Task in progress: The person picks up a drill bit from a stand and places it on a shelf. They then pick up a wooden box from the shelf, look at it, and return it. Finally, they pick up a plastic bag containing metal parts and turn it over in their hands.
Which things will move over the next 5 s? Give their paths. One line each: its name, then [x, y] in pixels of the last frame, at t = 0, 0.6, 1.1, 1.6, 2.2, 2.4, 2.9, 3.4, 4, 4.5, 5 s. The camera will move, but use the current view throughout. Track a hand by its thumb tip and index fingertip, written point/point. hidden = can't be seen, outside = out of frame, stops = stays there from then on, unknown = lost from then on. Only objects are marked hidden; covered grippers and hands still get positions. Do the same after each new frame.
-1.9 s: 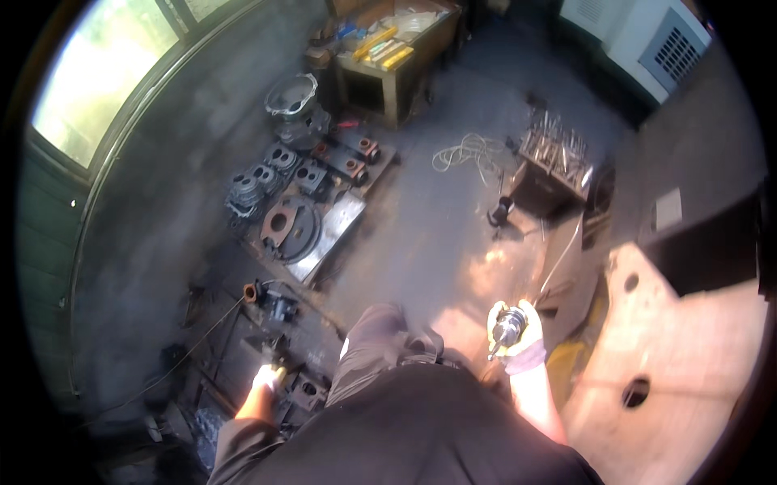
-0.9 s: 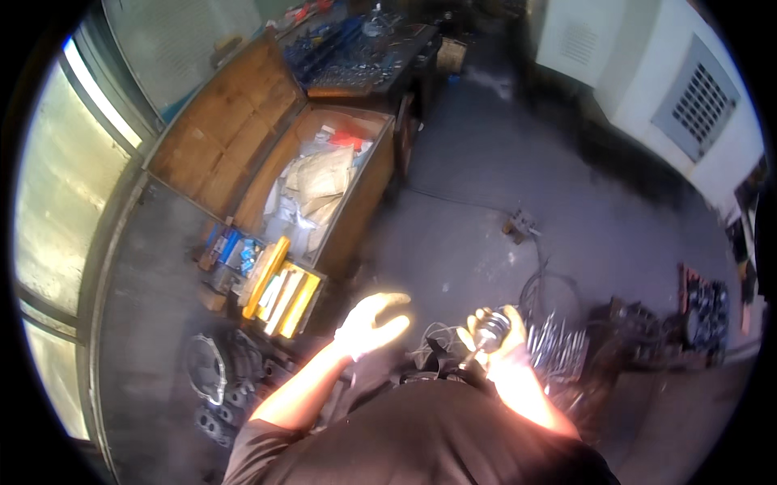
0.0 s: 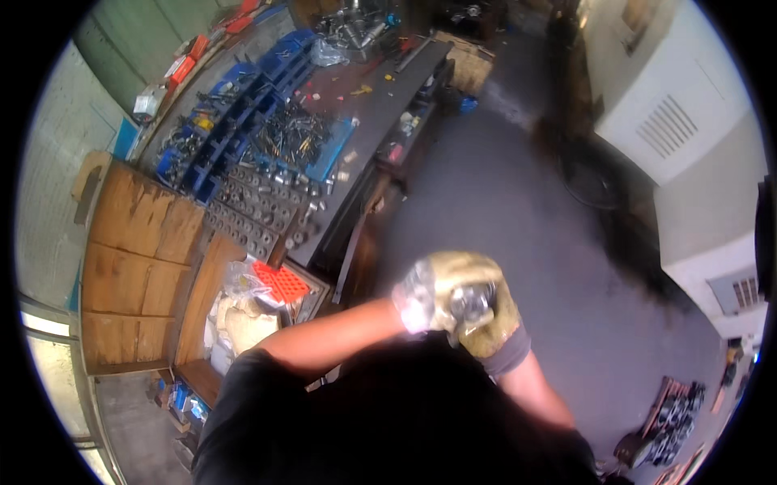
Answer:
steel tapered tool holder with mounted drill: [471, 303] [463, 8] outside outside outside outside outside outside outside outside outside
left hand: [480, 308]/[494, 270] [463, 16]/[468, 17] outside outside outside outside outside outside outside outside outside
right hand: [463, 295]/[466, 267] [556, 102]/[540, 110] [577, 73]/[566, 78] [532, 24]/[525, 32] [517, 18]/[513, 25] [509, 14]/[505, 20] [502, 16]/[499, 21] [504, 16]/[501, 22] [511, 22]/[507, 27] [512, 22]/[510, 26] [522, 6]/[522, 8]

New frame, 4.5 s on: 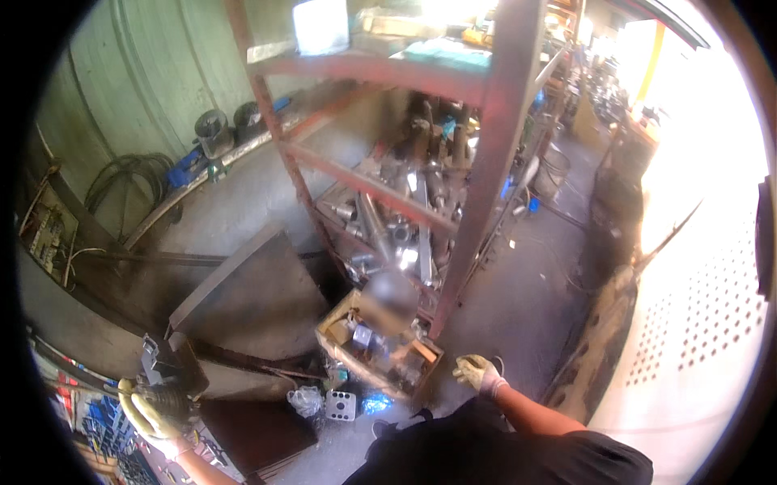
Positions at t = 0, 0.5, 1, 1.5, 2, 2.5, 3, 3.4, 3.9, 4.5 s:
steel tapered tool holder with mounted drill: [168, 403] [181, 387] stops
left hand: [134, 405]/[123, 390] [494, 274]/[500, 266] [525, 234]/[525, 225] [532, 185]/[529, 181] [532, 164]/[530, 160] [536, 160]/[523, 158] [562, 143]/[542, 131] [544, 105]/[523, 97] [533, 109]/[523, 90] [543, 108]/[531, 93]
right hand: [460, 361]/[456, 359] [525, 278]/[523, 284] [538, 229]/[536, 239] [538, 170]/[536, 180] [534, 139]/[534, 152] [532, 130]/[531, 142] [547, 107]/[541, 120] [585, 82]/[571, 92] [489, 7]/outside [452, 46]/[443, 51]

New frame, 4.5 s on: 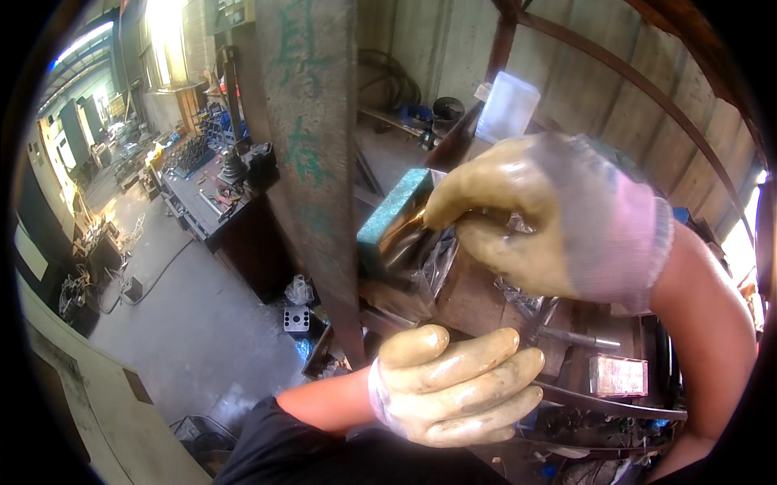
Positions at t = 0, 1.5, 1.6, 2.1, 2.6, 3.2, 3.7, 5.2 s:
silver twist drill bit: hidden [453, 216] [475, 214] [579, 263] [608, 406] [615, 484] outside outside
left hand: [509, 414]/[522, 386] [510, 413]/[523, 385] [511, 412]/[524, 386] [508, 416]/[512, 378] [499, 432]/[537, 396] outside/[571, 480] outside outside
right hand: [480, 217]/[456, 209] [506, 197]/[482, 188] [542, 194]/[515, 181] [663, 242]/[648, 221] [679, 400]/[684, 373] [671, 471]/[671, 443] [666, 482]/[656, 460] unknown

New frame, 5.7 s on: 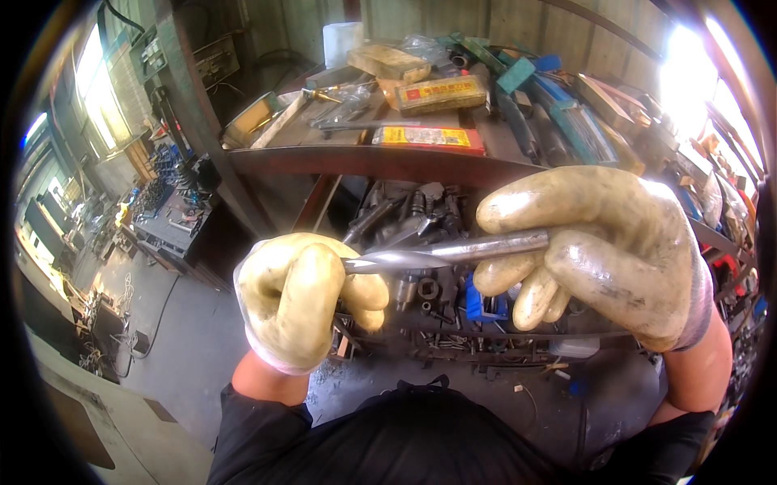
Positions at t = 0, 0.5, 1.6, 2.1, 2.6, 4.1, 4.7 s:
silver twist drill bit: [444, 253] [441, 258] [358, 281] [295, 328] [169, 229] [178, 160] [179, 160]
left hand: [309, 239]/[358, 294] [318, 259]/[351, 324] [324, 297]/[336, 265] [275, 327]/[286, 320] [162, 222]/[169, 219] [175, 158]/[178, 152] [175, 158]/[178, 152]
right hand: [560, 237]/[506, 204] [552, 229]/[501, 213] [401, 292]/[395, 276] [330, 332]/[323, 330] [309, 319]/[309, 320] [264, 291]/[269, 294] [267, 293]/[270, 296]

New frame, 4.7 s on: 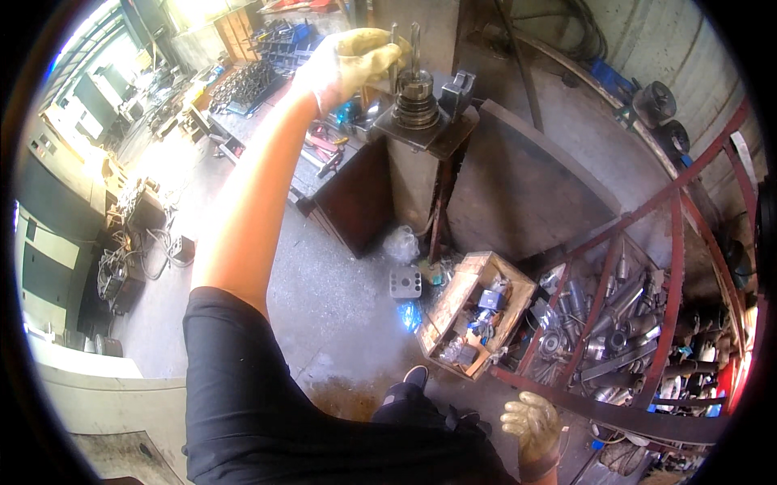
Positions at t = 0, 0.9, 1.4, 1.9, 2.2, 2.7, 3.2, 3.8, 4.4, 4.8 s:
silver twist drill bit: [393, 59] [475, 446] outside outside outside outside [557, 475] [632, 482] [661, 481] hidden
left hand: [395, 52]/[387, 40] [478, 458]/[484, 444] outside/[531, 484] outside/[561, 477] [525, 484]/[548, 468] [515, 482]/[540, 466] [562, 484]/[560, 458] outside unknown
right hand: [540, 407]/[528, 398] [519, 454]/[528, 405] outside/[549, 473] outside/[567, 477] outside/[561, 472] outside/[548, 476] [564, 472]/[570, 461] outside/[652, 479] [652, 484]/[662, 468] [663, 474]/[670, 456]

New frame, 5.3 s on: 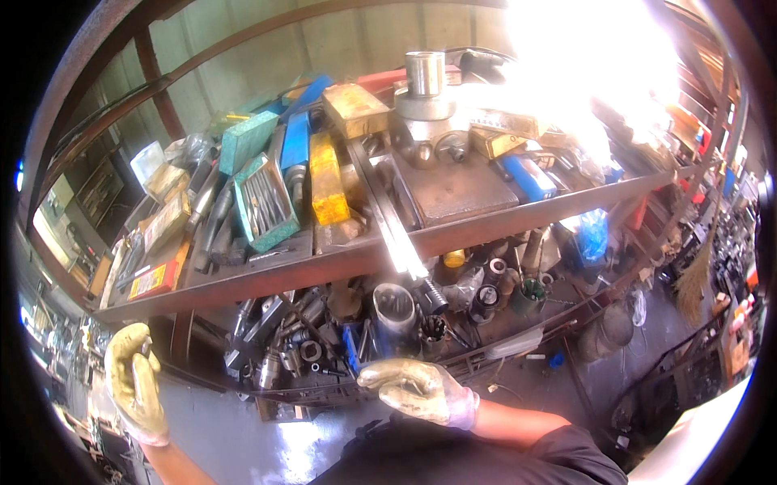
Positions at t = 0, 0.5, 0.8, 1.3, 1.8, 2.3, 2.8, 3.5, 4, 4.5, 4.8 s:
silver twist drill bit: [144, 353] [101, 336] [69, 281] hidden hidden hidden hidden hidden hidden hidden hidden
left hand: [137, 357]/[134, 330] [109, 362]/[96, 336] [72, 289]/[65, 264] [106, 259]/[97, 260] [102, 272]/[99, 267] [125, 304]/[121, 287] [127, 307]/[125, 292] [124, 317]/[121, 297] [114, 312]/[118, 299] [111, 309]/[112, 295] [104, 309]/[110, 300]
right hand: [384, 397]/[366, 373] [390, 401]/[371, 384] [397, 387]/[382, 372] [377, 381]/[365, 369] [369, 380]/[358, 367] [338, 374]/[328, 357] [343, 372]/[347, 337] [480, 301]/[535, 236] [463, 252]/[472, 229] [558, 236]/[581, 194] [540, 149]/[550, 78]

